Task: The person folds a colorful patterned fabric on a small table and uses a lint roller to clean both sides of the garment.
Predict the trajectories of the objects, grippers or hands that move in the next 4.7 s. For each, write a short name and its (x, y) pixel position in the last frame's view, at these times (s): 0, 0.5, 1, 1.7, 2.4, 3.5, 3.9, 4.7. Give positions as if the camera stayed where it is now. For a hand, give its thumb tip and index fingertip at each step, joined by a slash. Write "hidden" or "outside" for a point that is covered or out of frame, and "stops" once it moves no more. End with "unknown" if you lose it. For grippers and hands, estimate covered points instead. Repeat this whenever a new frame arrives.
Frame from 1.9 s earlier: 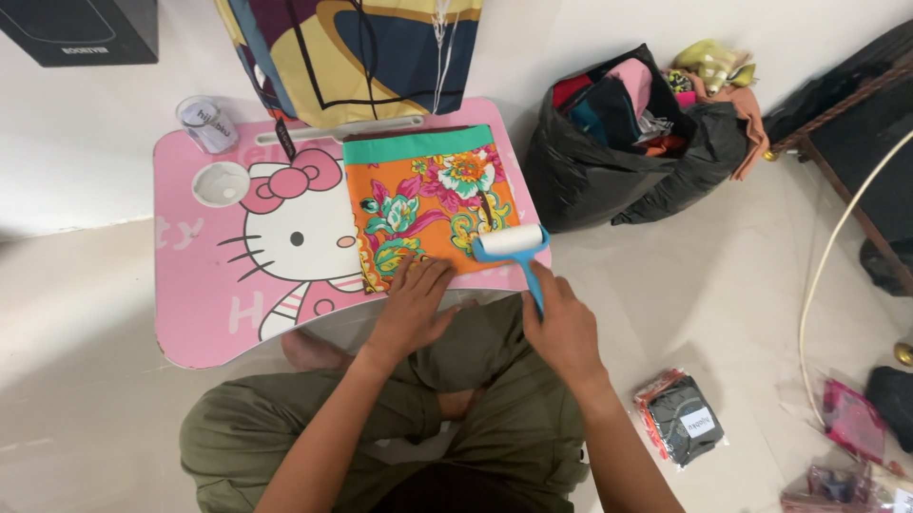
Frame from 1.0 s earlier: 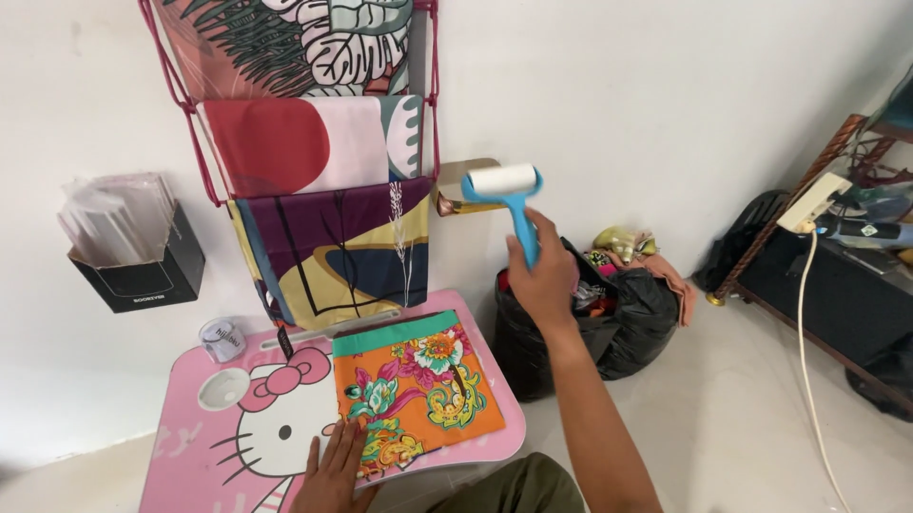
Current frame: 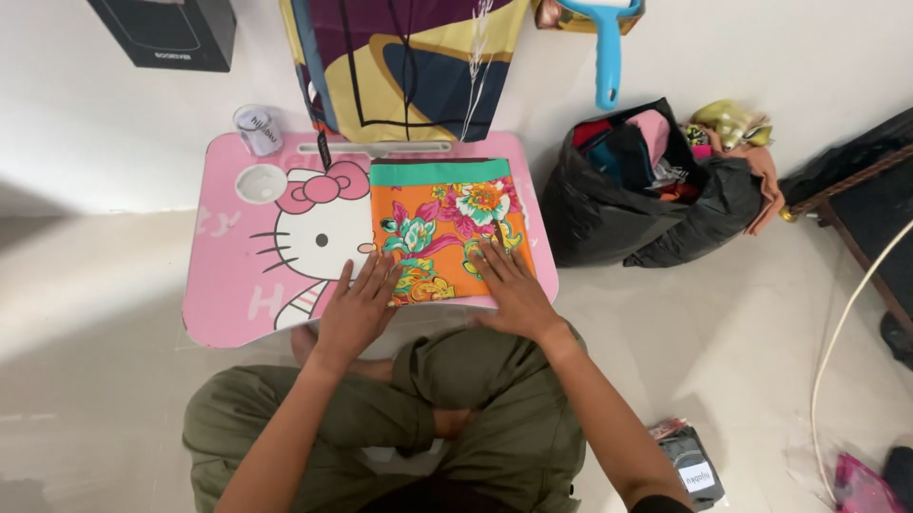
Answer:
orange and green patterned fabric: (449, 232) (447, 251) (452, 240) (450, 226) (446, 219) (442, 213) (423, 205) (444, 197)
left hand: (396, 306)/(403, 268) (384, 324)/(398, 294) (378, 237)/(374, 254) (386, 209)/(374, 191) (375, 216)/(366, 192) (396, 243)/(382, 215) (409, 260)/(382, 231) (414, 257)/(392, 220)
right hand: (474, 316)/(472, 256) (509, 311)/(493, 288) (518, 228)/(519, 235) (512, 225)/(521, 200) (512, 224)/(518, 203) (477, 233)/(483, 208) (469, 205)/(478, 181) (528, 240)/(547, 218)

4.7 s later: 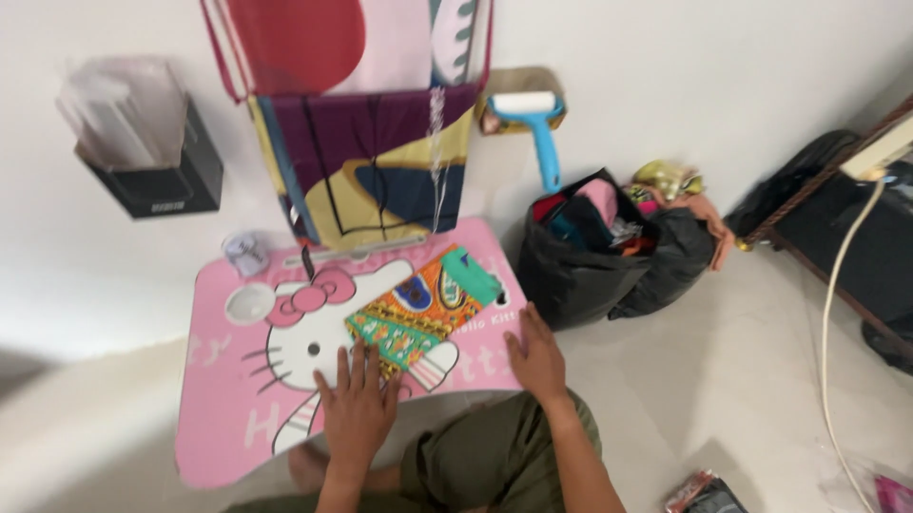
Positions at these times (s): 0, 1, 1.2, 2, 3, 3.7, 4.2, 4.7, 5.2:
blue lint roller: (535, 121) (529, 122) (527, 117) (392, 328) (443, 340) (460, 293) (462, 251) (435, 294) (472, 308)
left hand: (401, 379)/(374, 346) (396, 390)/(385, 373) (395, 394)/(386, 373) (401, 405)/(390, 390) (441, 409)/(420, 367) (438, 404)/(429, 361) (437, 405)/(430, 364) (437, 405)/(429, 365) (432, 406)/(408, 367)
right hand: (509, 336)/(523, 310) (524, 169)/(558, 149) (530, 149)/(546, 121) (413, 350)/(407, 322) (461, 368)/(456, 338) (468, 315)/(473, 292) (473, 274)/(476, 251) (447, 316)/(448, 292) (498, 325)/(492, 300)

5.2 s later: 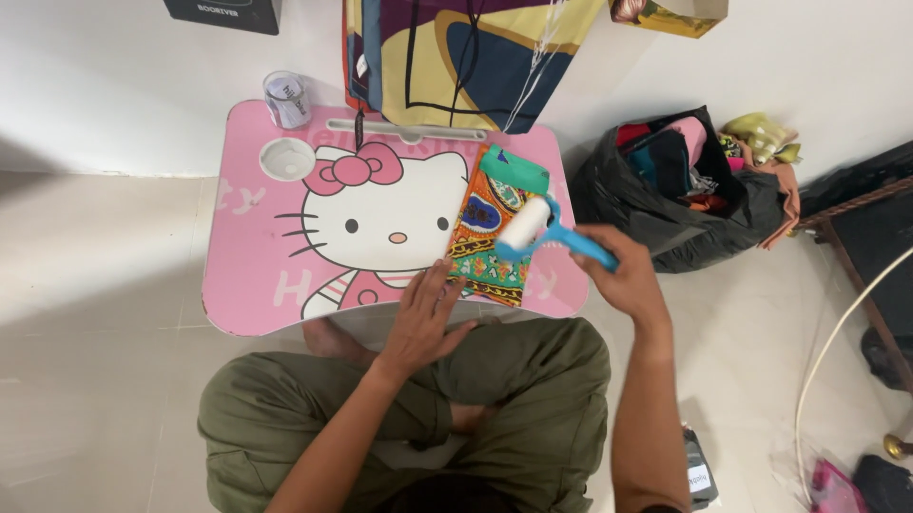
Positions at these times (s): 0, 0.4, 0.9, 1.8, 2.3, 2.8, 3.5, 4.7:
blue lint roller: (546, 234) (501, 270) (526, 236) (548, 170) (512, 192) (545, 189) (504, 202) (523, 265)
left hand: (480, 322)/(467, 278) (464, 323)/(443, 283) (499, 336)/(508, 297) (500, 338)/(511, 295) (501, 339)/(511, 296) (499, 338)/(509, 295) (491, 338)/(493, 300) (496, 347)/(505, 309)
right hand: (569, 258)/(572, 230) (526, 284)/(520, 259) (528, 262)/(533, 234) (547, 197)/(557, 177) (513, 219)/(522, 196) (558, 219)/(566, 191) (528, 225)/(527, 200) (531, 292)/(535, 263)

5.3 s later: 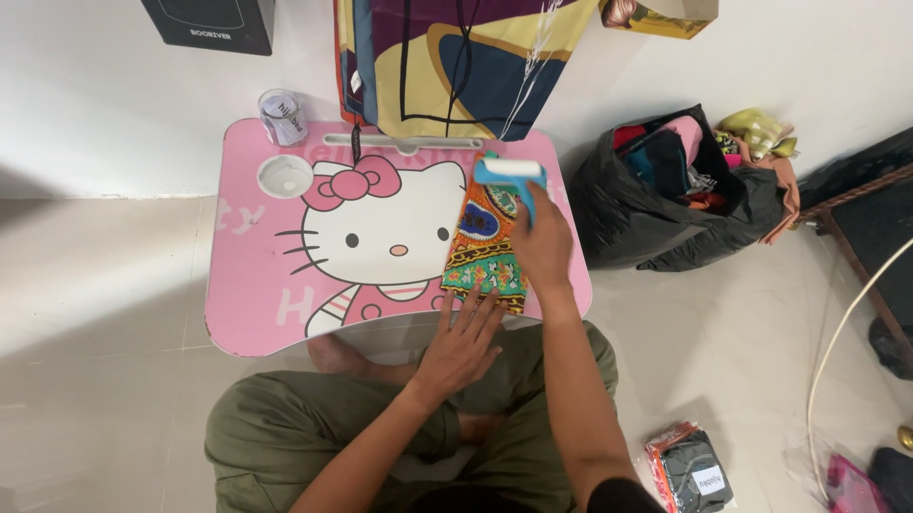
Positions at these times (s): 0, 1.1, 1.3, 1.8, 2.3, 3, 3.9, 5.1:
blue lint roller: (516, 181) (592, 163) (783, 105) outside (680, 53) stops
left hand: (499, 345)/(509, 304) (503, 346)/(494, 306) (490, 334)/(488, 305) (475, 332)/(486, 302) (460, 308)/(461, 278) (454, 344)/(468, 268) (427, 293)/(472, 263) (435, 295)/(476, 266)
right hand: (521, 208)/(528, 183) (562, 192)/(576, 170) (664, 160)/(701, 138) (641, 40)/(668, 6) (583, 217)/(594, 199) (491, 312)/(470, 288) (511, 319)/(508, 308) (506, 316)/(508, 289)

